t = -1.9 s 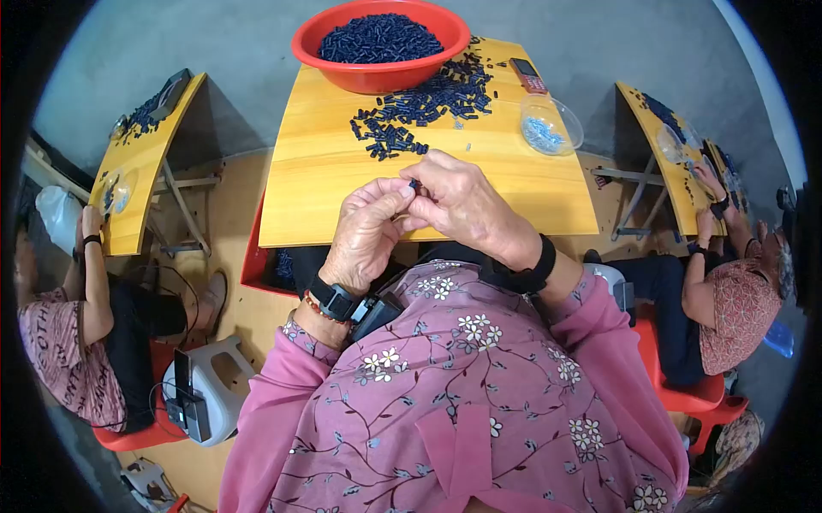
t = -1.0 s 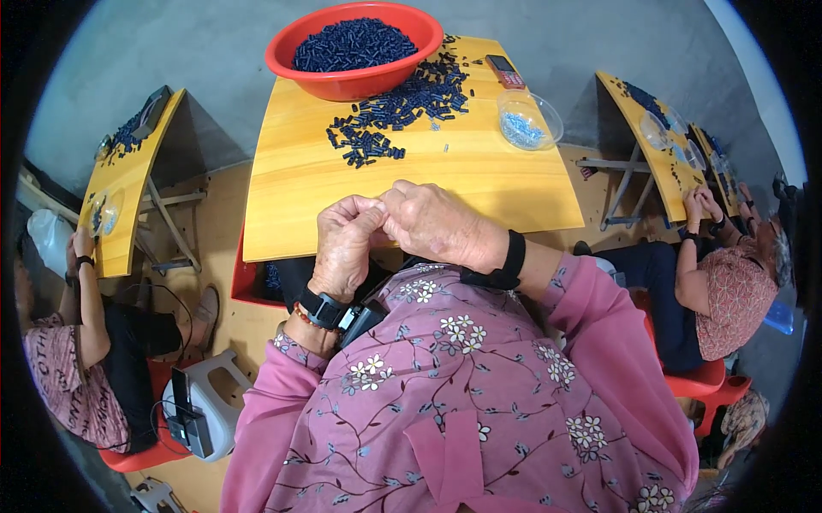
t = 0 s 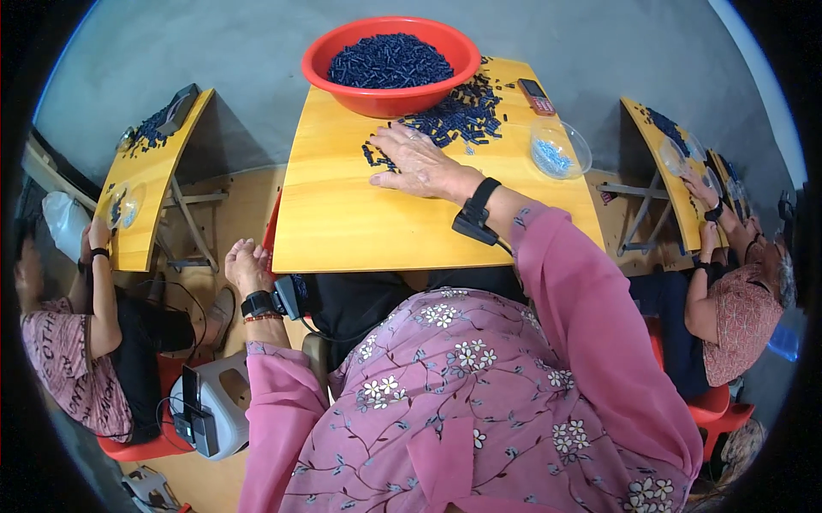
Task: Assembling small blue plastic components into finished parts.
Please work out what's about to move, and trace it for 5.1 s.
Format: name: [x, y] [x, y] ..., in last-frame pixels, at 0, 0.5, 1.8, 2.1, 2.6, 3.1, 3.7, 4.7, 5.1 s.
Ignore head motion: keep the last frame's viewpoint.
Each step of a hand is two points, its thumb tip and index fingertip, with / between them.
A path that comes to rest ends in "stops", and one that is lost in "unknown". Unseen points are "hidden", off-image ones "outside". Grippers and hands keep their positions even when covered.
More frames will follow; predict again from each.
bunch of dark blue plastic tubes: [380, 154] [380, 159] [414, 178] stops
left hand: [247, 239]/[240, 240] [255, 208]/[246, 201] [410, 212]/[377, 166] [415, 223]/[379, 168] stops
right hand: [378, 180]/[377, 140] [372, 173]/[371, 151] [482, 140]/[476, 134] [463, 149]/[465, 143] [507, 143]/[501, 128] [504, 143]/[495, 129] [505, 140]/[498, 127] [503, 144]/[496, 141] [506, 149]/[500, 147]

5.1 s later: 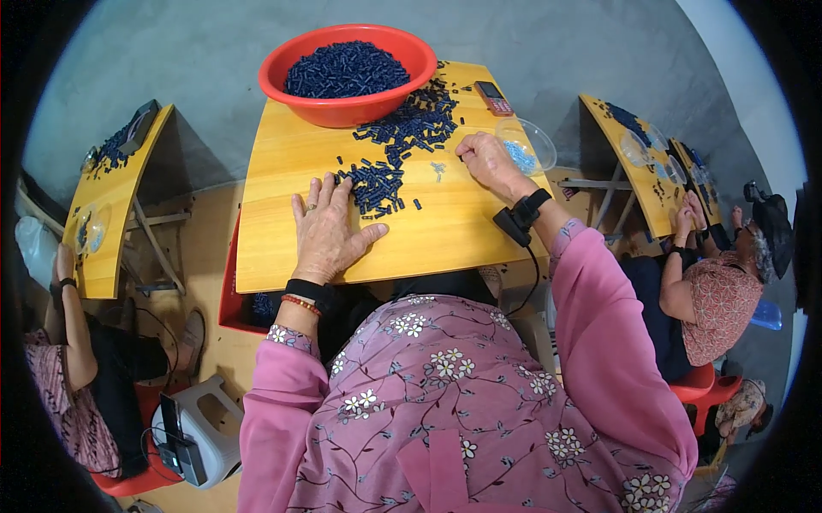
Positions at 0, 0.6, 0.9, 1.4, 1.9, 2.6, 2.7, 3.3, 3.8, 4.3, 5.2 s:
clear plastic bowl of light blue parts: [525, 147] [525, 147] [525, 147] [525, 147] [524, 149] [504, 178] [503, 174] [501, 175] [508, 176] [508, 186] [502, 142]
right hand: [466, 152]/[461, 151] [455, 159]/[447, 160] [466, 152]/[460, 147] [475, 183]/[469, 176] [538, 162]/[542, 158] [527, 176]/[526, 169] [524, 177]/[525, 168] [523, 177]/[520, 170] [529, 178]/[527, 169] [532, 181]/[531, 174] [526, 151]/[521, 158]

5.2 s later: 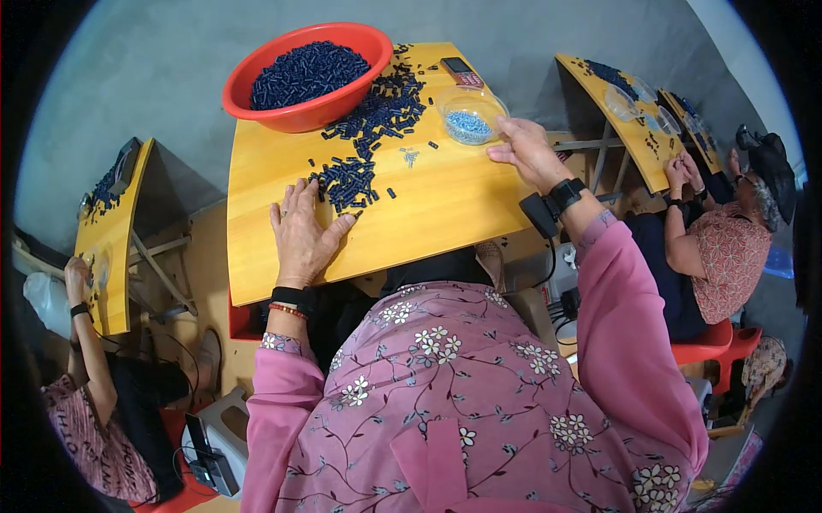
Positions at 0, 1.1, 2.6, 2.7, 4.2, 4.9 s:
left hand: [348, 219]/[312, 183] [330, 214]/[315, 193] [351, 198]/[354, 200] [352, 199]/[355, 201] [349, 197]/[356, 211] [295, 189]/[301, 195]
right hand: [500, 122]/[497, 129] [426, 146]/[423, 145] [365, 197]/[353, 187] [365, 198]/[352, 188] [375, 195]/[369, 196] [393, 189]/[388, 185]

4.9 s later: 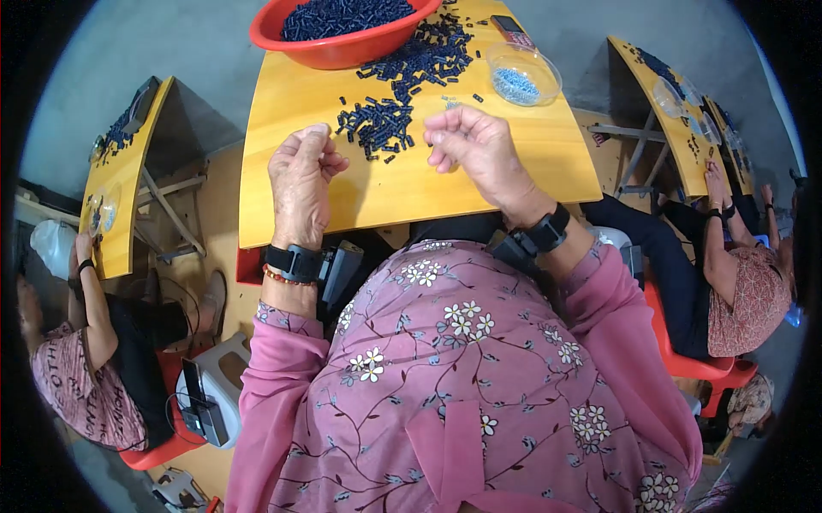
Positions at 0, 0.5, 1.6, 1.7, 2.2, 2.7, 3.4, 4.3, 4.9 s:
small dark blue plastic tube: hidden hidden [388, 152] [390, 152] [372, 141] [394, 164] [388, 171] [382, 173] [397, 177]
left hand: [322, 125]/[328, 132] [363, 132]/[368, 149] [379, 156]/[380, 145] [378, 155]/[383, 146] [372, 150]/[370, 140] [395, 173]/[386, 155] [385, 181]/[377, 168] [380, 181]/[379, 166] [394, 185]/[389, 172]
right hand: [432, 135]/[427, 131] [386, 134]/[378, 130] [453, 139]/[449, 140] [451, 144]/[449, 144] [448, 142]/[440, 143] [434, 148]/[426, 142] [417, 168]/[417, 146] [424, 157]/[414, 145] [419, 162]/[405, 153]

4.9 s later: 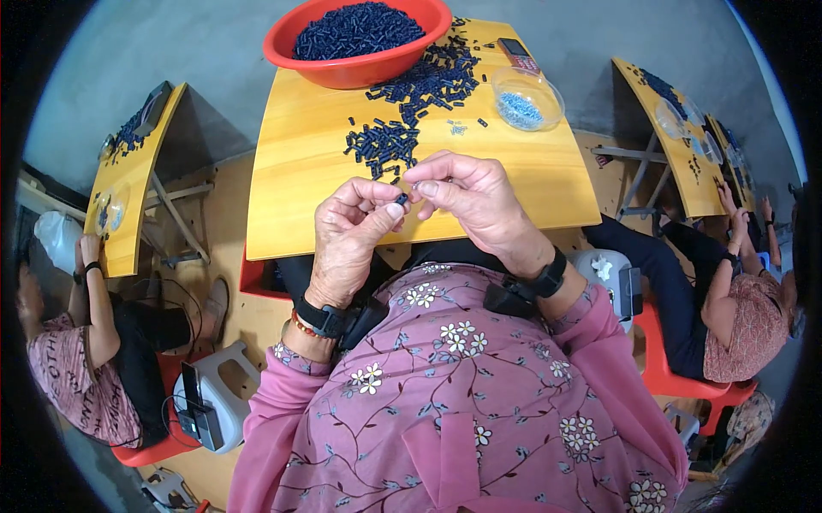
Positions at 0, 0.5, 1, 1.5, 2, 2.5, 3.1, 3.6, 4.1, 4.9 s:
small dark blue plastic tube: [401, 200] [398, 200] [395, 198] [395, 199] [351, 184] [348, 179] [375, 185] [379, 185] stops
small dark blue plastic cap: hidden hidden hidden [432, 164] [432, 164] [416, 167] [388, 172] [380, 175] [378, 178] [381, 182]
left hand: [397, 207]/[393, 195] [394, 207]/[387, 203] [388, 204]/[381, 205] [396, 207]/[394, 204] [350, 189]/[348, 181] [348, 184]/[347, 176] [371, 188]/[373, 181] [379, 193]/[378, 185] [380, 194]/[380, 186] [384, 198]/[382, 189]
right hand: [422, 186]/[409, 177] [409, 193]/[397, 191] [411, 198]/[404, 196] [422, 203]/[416, 201] [441, 152]/[435, 147] [403, 188]/[405, 183] [398, 170]/[387, 163] [393, 169]/[384, 163] [391, 173]/[381, 168] [392, 177]/[383, 174]

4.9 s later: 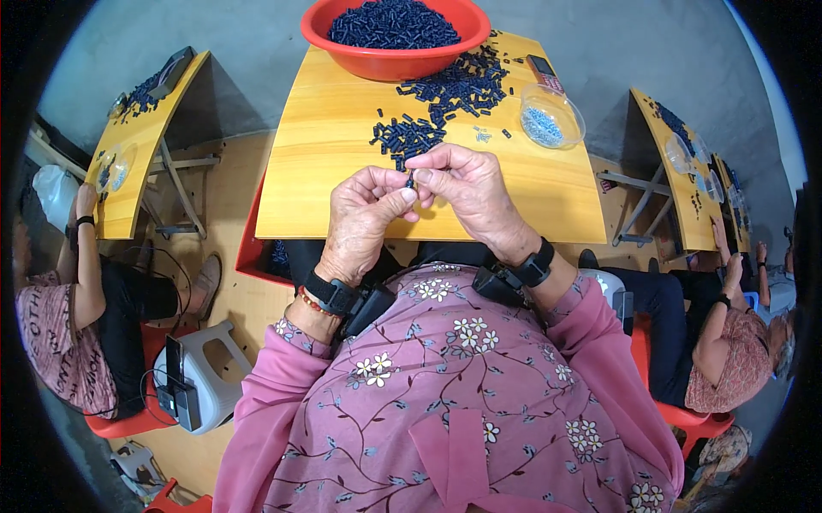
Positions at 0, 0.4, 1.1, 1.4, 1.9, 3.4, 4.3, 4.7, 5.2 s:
small dark blue plastic tube: [410, 183] [411, 188] [411, 184] [414, 186] [412, 184] [223, 190] hidden hidden hidden
small dark blue plastic tube: hidden hidden hidden hidden hidden hidden [431, 192] [408, 193] [404, 189]
left hand: [411, 192]/[409, 182] [411, 194]/[408, 188] [404, 189]/[407, 186] [399, 187]/[409, 191] [403, 188]/[410, 192] [224, 192]/[217, 192] [421, 190]/[419, 182] [403, 192]/[407, 190] [398, 188]/[402, 188]
right hand: [421, 172]/[412, 168] [420, 185]/[414, 184] [410, 205]/[403, 176] [413, 198]/[408, 175] [412, 202]/[410, 183] [462, 171]/[462, 166] [435, 194]/[433, 181] [476, 176]/[472, 168] [488, 137]/[482, 131]

